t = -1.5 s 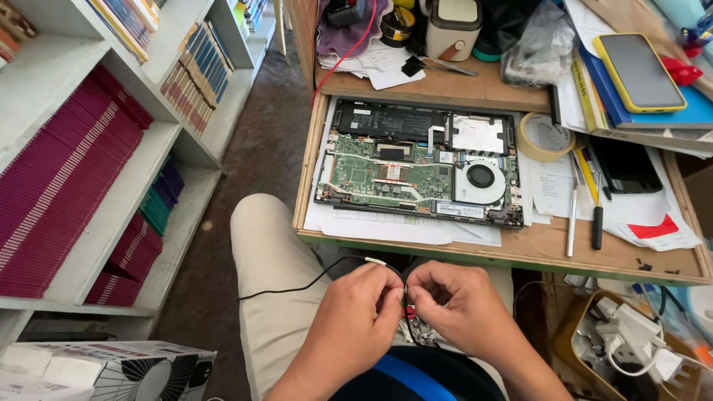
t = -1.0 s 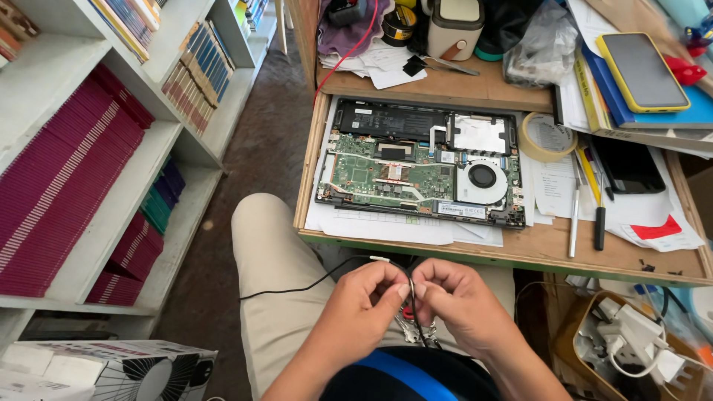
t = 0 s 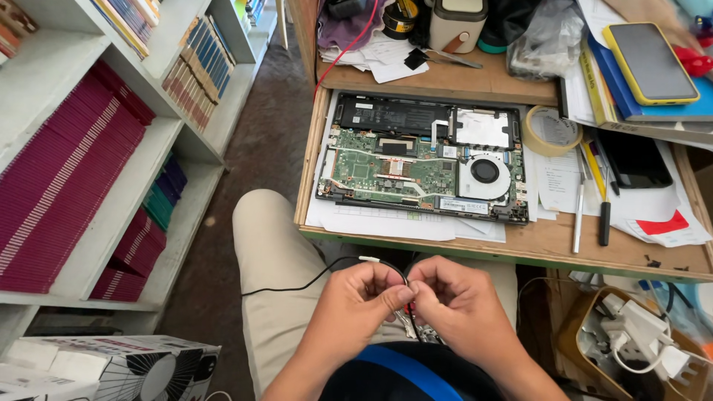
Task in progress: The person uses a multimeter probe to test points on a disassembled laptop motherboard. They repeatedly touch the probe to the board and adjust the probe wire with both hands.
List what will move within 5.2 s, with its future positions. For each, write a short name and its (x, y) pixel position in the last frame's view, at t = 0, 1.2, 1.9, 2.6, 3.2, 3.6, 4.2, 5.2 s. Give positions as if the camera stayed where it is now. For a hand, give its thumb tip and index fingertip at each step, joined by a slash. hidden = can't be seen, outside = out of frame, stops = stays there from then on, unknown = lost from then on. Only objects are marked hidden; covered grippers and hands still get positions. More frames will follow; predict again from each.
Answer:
thin black cable with white sleeve: (369, 258) (376, 249) (372, 255) (372, 259) (371, 260) (364, 265) (354, 267) (352, 258)
left hand: (412, 290)/(405, 292) (393, 286)/(399, 289) (394, 288)/(397, 293) (396, 295)/(392, 301) (388, 299)/(385, 307) (399, 292)/(402, 294) (395, 286)/(399, 283) (386, 268)/(388, 279)
right hand: (412, 286)/(411, 294) (410, 282)/(410, 290) (411, 282)/(410, 291) (411, 297)/(411, 303) (415, 294)/(411, 298) (412, 285)/(408, 291) (406, 289)/(402, 289) (399, 299)/(393, 279)

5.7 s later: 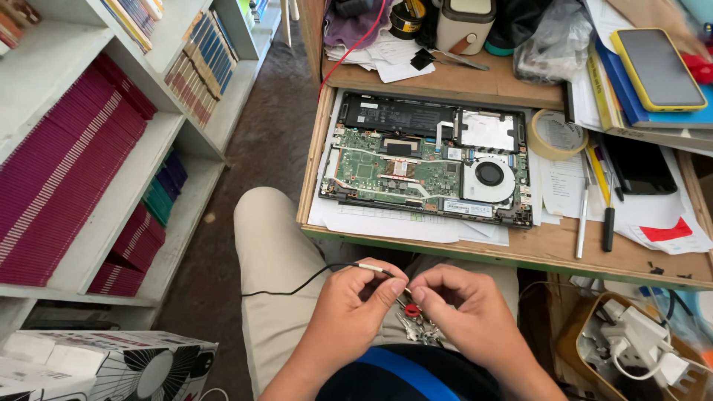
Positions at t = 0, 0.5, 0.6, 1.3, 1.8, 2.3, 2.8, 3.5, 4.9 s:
left hand: (402, 281)/(407, 285) (399, 281)/(408, 286) (401, 282)/(410, 283) (403, 281)/(417, 277) (400, 272)/(409, 285) (407, 288)/(408, 293) (400, 290)/(402, 293) (396, 282)/(399, 288) (395, 292)/(388, 303)
right hand: (416, 290)/(411, 299) (412, 296)/(408, 308) (412, 295)/(410, 308) (416, 286)/(422, 299) (416, 289)/(420, 299) (417, 283)/(420, 291) (420, 282)/(422, 293) (423, 280)/(404, 270) (416, 289)/(408, 296)

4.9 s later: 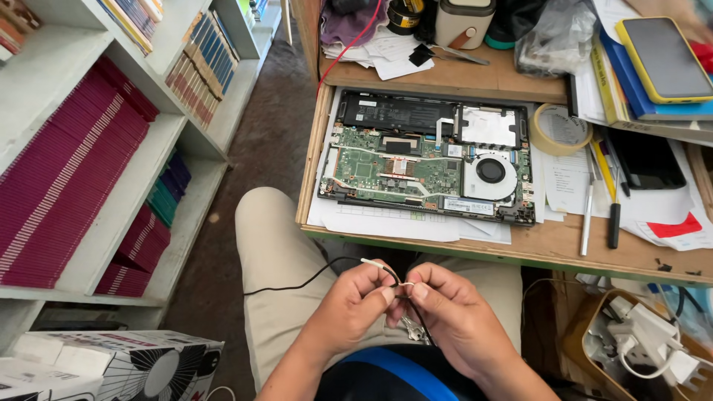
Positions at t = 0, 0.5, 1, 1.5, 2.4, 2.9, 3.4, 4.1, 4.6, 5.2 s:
thin black cable with white sleeve: (372, 263) (374, 247) (360, 258) (346, 261) (353, 267) (357, 267) (362, 270) (377, 256) (396, 215) (390, 213)
left hand: (394, 292)/(387, 302) (399, 278)/(394, 285) (402, 271)/(388, 255) (389, 264)/(387, 259) (386, 270)/(393, 275) (392, 273)/(400, 277) (394, 274)/(403, 274) (414, 263)/(419, 261) (428, 218)/(438, 231) (419, 229)/(423, 233)
right hand: (414, 289)/(407, 296) (418, 278)/(414, 283) (416, 274)/(408, 275) (419, 279)/(412, 273) (402, 292)/(403, 291) (402, 292)/(400, 293) (414, 282)/(415, 293) (426, 272)/(425, 278) (446, 230)/(448, 246) (429, 251)/(431, 258)

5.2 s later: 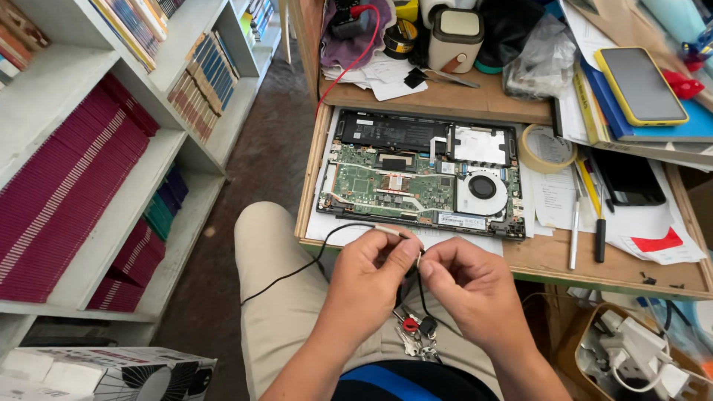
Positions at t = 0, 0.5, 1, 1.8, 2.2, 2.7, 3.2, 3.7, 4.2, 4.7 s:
thin black cable with white sleeve: (387, 229) (386, 238) (387, 244) (375, 245) (369, 250) (372, 255) (373, 255) (376, 256) (385, 256) (390, 250)
left hand: (414, 244)/(418, 248) (414, 257)/(420, 257) (418, 263)/(424, 268) (429, 276)/(424, 261) (429, 278)/(424, 260) (435, 287)/(420, 276) (436, 288)/(413, 273) (433, 280)/(419, 278) (419, 267)/(430, 265) (412, 267)/(415, 281)
right hand: (425, 266)/(426, 272) (425, 258)/(421, 270) (437, 255)/(434, 262) (429, 255)/(425, 261) (452, 247)/(440, 247) (429, 269)/(425, 274) (432, 264)/(430, 279) (426, 272)/(423, 268) (433, 270)/(427, 284) (435, 267)/(428, 277)

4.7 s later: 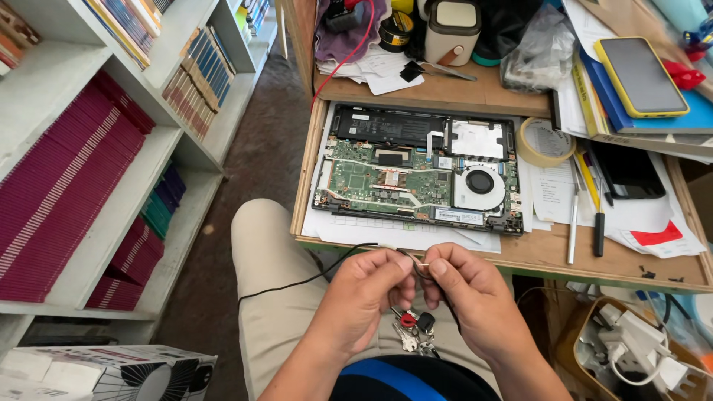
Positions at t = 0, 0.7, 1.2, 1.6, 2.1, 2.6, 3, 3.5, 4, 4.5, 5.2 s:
thin black cable with white sleeve: (387, 246) (379, 246) (389, 253) (388, 240) (388, 234) (404, 241) (405, 247) (406, 249) (399, 247) (393, 243) (399, 243)
left hand: (409, 263)/(412, 277) (414, 266)/(418, 269) (428, 280)/(430, 287) (420, 263)/(416, 281) (419, 257)/(415, 276) (429, 269)/(424, 285) (431, 275)/(426, 291) (431, 276)/(427, 288) (429, 273)/(426, 289) (423, 269)/(426, 284) (422, 270)/(405, 287)
right hand: (432, 263)/(426, 273) (431, 270)/(428, 277) (439, 268)/(433, 280) (436, 263)/(433, 276) (448, 262)/(438, 265) (440, 270)/(436, 269) (442, 276)/(437, 279) (444, 274)/(438, 279) (439, 280)/(435, 276) (447, 277)/(432, 276) (435, 283)/(433, 288)

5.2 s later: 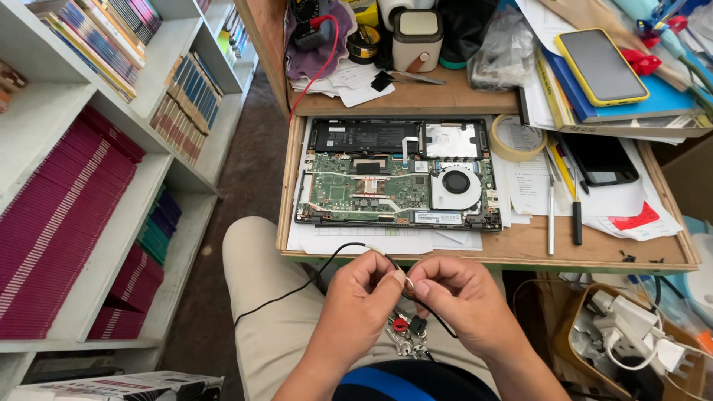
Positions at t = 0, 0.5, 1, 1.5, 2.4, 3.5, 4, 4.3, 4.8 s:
thin black cable with white sleeve: (375, 250) (371, 251) (365, 251) (363, 249) (360, 249) (368, 257) (370, 258) (368, 256) (355, 250)
left hand: (400, 273)/(384, 292) (402, 274)/(397, 292) (396, 270)/(405, 269) (395, 268)/(403, 268) (395, 267)/(399, 269) (399, 282)/(403, 254) (399, 284)/(406, 259) (397, 282)/(403, 260) (388, 271)/(390, 255)
right hand: (413, 285)/(412, 290) (423, 273)/(410, 281) (420, 272)/(411, 264) (418, 277)/(410, 282) (416, 277)/(411, 273) (410, 286)/(410, 292) (415, 278)/(419, 289) (413, 279)/(415, 285) (414, 276)/(408, 273)

